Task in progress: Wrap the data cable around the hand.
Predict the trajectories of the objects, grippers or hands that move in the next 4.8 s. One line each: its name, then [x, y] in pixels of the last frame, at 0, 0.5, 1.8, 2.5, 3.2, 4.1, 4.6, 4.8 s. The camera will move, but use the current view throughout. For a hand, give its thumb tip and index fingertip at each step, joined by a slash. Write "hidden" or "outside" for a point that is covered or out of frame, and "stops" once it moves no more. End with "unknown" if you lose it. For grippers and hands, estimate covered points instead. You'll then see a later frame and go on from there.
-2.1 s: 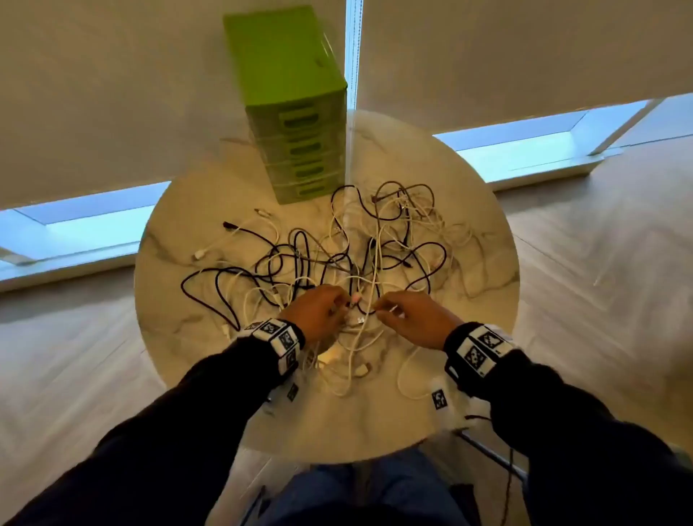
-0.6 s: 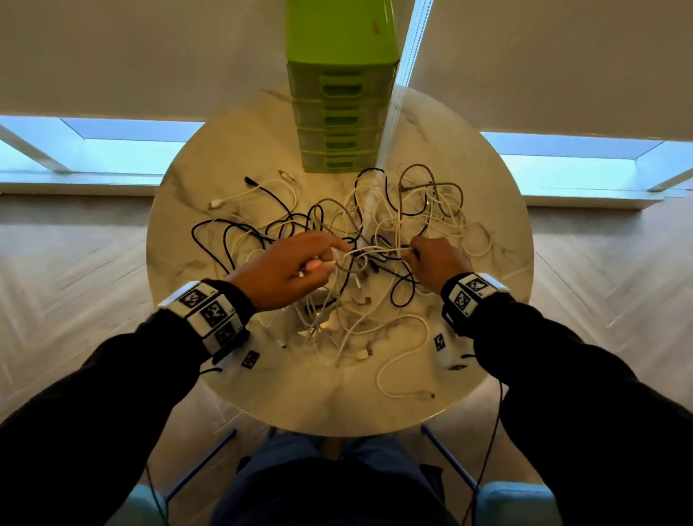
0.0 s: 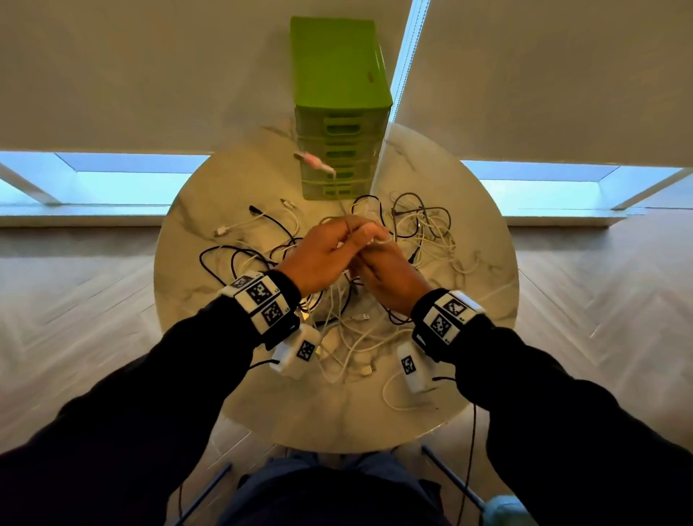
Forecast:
white cable with pink plug: [344, 210] [310, 253] [361, 248] [355, 238] [455, 325] [412, 262] [405, 281] [369, 293]
left hand: [371, 227]/[381, 232] [290, 191]/[277, 236] [346, 236]/[352, 257] [359, 219]/[356, 209] [454, 260]/[447, 285] [421, 234]/[415, 257] [397, 257]/[401, 294] [381, 257]/[368, 285]
right hand: [349, 251]/[345, 261] [390, 268]/[397, 280] [363, 264]/[367, 283] [380, 277]/[372, 268] [494, 385]/[501, 368] [398, 339]/[402, 294] [443, 289]/[439, 297] [387, 347]/[388, 357]

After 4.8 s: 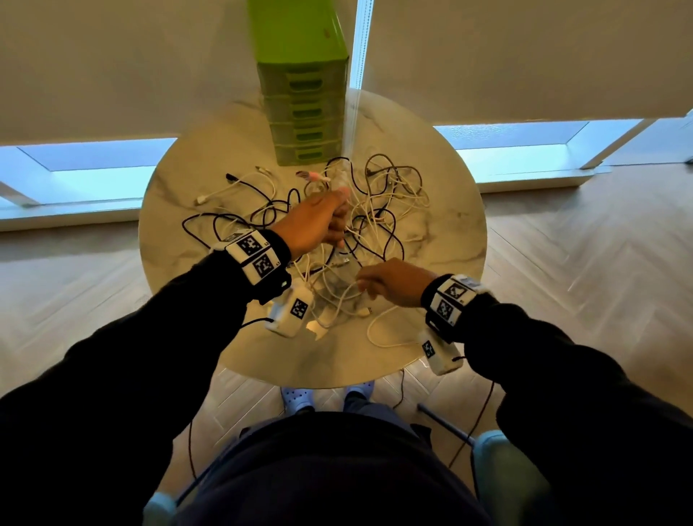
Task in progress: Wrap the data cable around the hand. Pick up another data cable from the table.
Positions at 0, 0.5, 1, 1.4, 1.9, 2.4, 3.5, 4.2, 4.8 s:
white cable with pink plug: [338, 222] [296, 296] [271, 298] [274, 288] [283, 266] [286, 260] [258, 150] [250, 181] [322, 193]
white USB cable: [349, 302] [349, 302] [349, 302] [344, 291] [326, 234] [310, 215] [314, 204] [308, 212] [334, 207]
left hand: [346, 190]/[336, 213] [300, 222]/[289, 247] [289, 223]/[279, 249] [295, 215]/[290, 241] [291, 211]/[307, 219] [301, 193]/[314, 204] [288, 166]/[299, 188] [250, 128]/[257, 149] [333, 193]/[332, 226]
right hand: [363, 283]/[365, 293] [331, 299]/[332, 302] [330, 290]/[325, 283] [329, 269]/[320, 282] [324, 191]/[320, 215] [304, 217]/[304, 234] [335, 214]/[340, 237] [347, 243]/[354, 260] [336, 213]/[332, 220]

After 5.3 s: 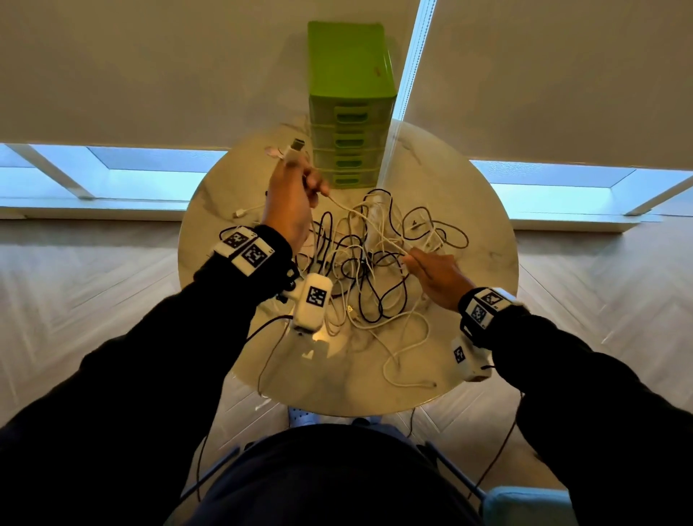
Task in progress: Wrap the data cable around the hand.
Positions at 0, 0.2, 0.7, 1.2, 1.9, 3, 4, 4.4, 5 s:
white cable with pink plug: [275, 154] [229, 131] [346, 194] [326, 171] [366, 184] [450, 231] [401, 215] [380, 215] [397, 273]
white USB cable: [363, 218] [351, 207] [373, 209] [372, 226] [387, 221] [456, 277] [418, 258] [429, 282] [401, 270]
left hand: [301, 160]/[306, 170] [260, 124]/[267, 145] [373, 199]/[375, 221] [357, 172]/[365, 199] [389, 197]/[398, 208] [468, 253]/[470, 266] [417, 229]/[429, 240] [403, 223]/[408, 247] [418, 228]/[417, 246]
right hand: [405, 257]/[408, 269] [421, 247]/[427, 264] [390, 221]/[395, 237] [399, 248]/[404, 256] [375, 246]/[370, 231] [445, 329]/[453, 282] [401, 303]/[406, 268] [456, 298]/[463, 312] [374, 296]/[369, 293]

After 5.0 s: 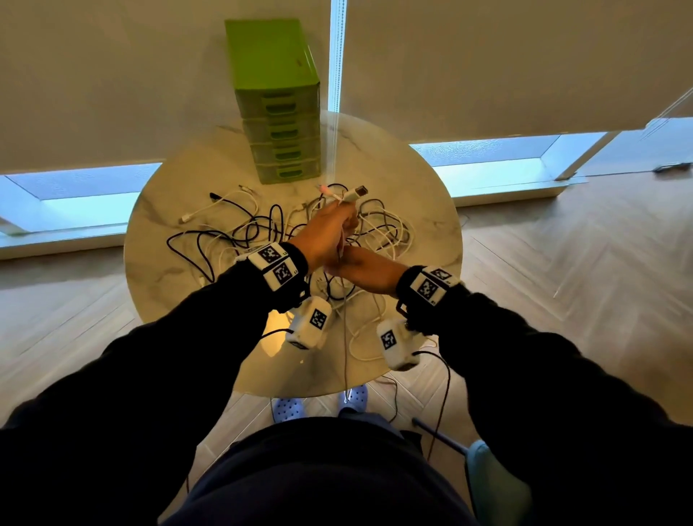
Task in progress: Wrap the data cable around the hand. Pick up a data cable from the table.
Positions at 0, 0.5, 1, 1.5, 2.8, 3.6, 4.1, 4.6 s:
white cable with pink plug: [341, 244] [374, 220] [355, 273] [317, 206] [288, 235] [282, 236] [272, 186] [282, 191]
white USB cable: [344, 241] [376, 219] [357, 273] [319, 206] [269, 179] [270, 177] [288, 184] [302, 192]
black USB cable: [335, 269] [335, 269] [335, 269] [335, 269] [335, 269] [329, 258] [310, 199] [308, 200]
left hand: [353, 198]/[354, 214] [320, 163]/[315, 186] [332, 184]/[324, 208] [235, 133]/[240, 152] [273, 185]/[280, 202] [276, 183]/[278, 199] [288, 189]/[304, 193] [301, 197]/[314, 203]
right hand: [323, 270]/[321, 269] [404, 234]/[418, 250] [397, 325]/[397, 319] [361, 244]/[367, 255] [331, 228]/[334, 232] [339, 247]/[329, 246] [322, 191]/[317, 189] [313, 216]/[310, 205]

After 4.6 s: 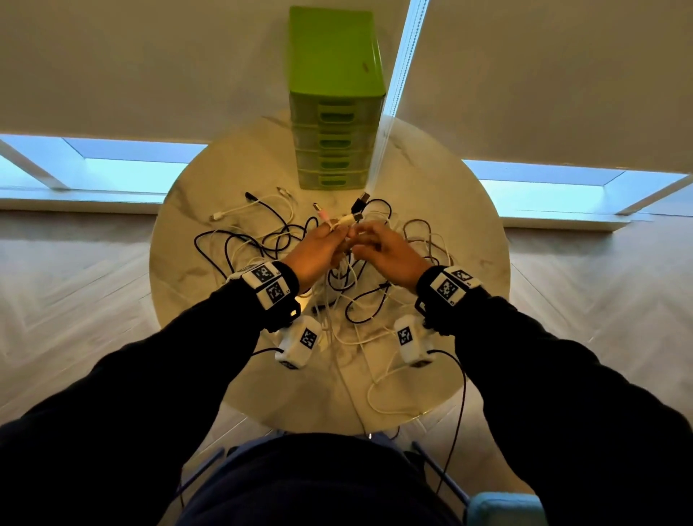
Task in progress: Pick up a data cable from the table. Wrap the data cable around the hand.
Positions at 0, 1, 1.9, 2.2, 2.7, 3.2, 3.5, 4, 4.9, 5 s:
white cable with pink plug: [324, 216] [312, 209] [296, 204] [287, 208] [305, 210] [235, 133] [290, 171] [310, 197] [323, 196] [321, 196]
white USB cable: [345, 220] [336, 223] [317, 201] [307, 203] [335, 209] [278, 127] [329, 180] [344, 206] [346, 205] [350, 206]
black USB cable: [353, 239] [341, 239] [328, 241] [366, 213] [333, 241] [325, 237] [351, 227] [342, 223] [359, 212] [357, 217]
left hand: [344, 225]/[357, 235] [337, 217]/[349, 227] [318, 207]/[326, 226] [309, 219]/[324, 223] [331, 217]/[339, 235] [261, 133]/[272, 159] [315, 173]/[321, 206] [333, 200]/[350, 222] [354, 197]/[348, 224] [360, 196]/[352, 226]
right hand: [353, 247]/[352, 232] [343, 247]/[344, 257] [328, 247]/[332, 251] [366, 224]/[364, 230] [337, 252]/[334, 247] [370, 263]/[377, 279] [385, 224]/[382, 243] [348, 233]/[343, 233] [375, 219]/[374, 236] [362, 223]/[360, 235]

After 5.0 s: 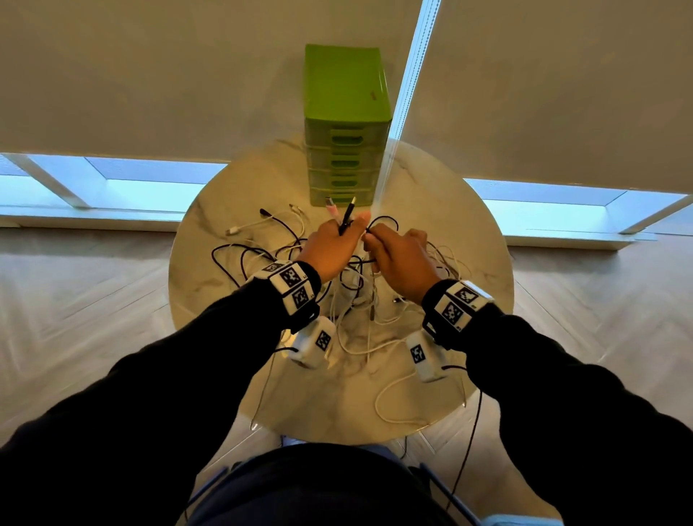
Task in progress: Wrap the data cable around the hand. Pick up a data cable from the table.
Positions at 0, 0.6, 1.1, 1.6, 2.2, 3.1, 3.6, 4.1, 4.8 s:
white cable with pink plug: [332, 210] [296, 176] [286, 180] [326, 207] [339, 221] [320, 202] [316, 191] [307, 175] [319, 196]
white USB cable: [360, 219] [322, 175] [314, 178] [349, 216] [345, 251] [340, 222] [337, 211] [336, 196] [346, 214]
black USB cable: [366, 228] [344, 227] [347, 232] [359, 241] [355, 247] [370, 234] [367, 214] [371, 203] [373, 206]
left hand: [369, 209]/[361, 238] [317, 183]/[308, 183] [306, 184]/[302, 182] [363, 227]/[357, 231] [376, 256]/[366, 240] [344, 218]/[337, 211] [339, 208]/[333, 202] [340, 195]/[336, 195] [353, 218]/[351, 219]
right hand: [371, 234]/[368, 246] [370, 254]/[359, 246] [378, 255]/[381, 246] [371, 252]/[373, 260] [388, 239]/[388, 247] [400, 241]/[399, 248] [401, 271]/[415, 220] [373, 242]/[371, 240] [368, 240]/[359, 239]

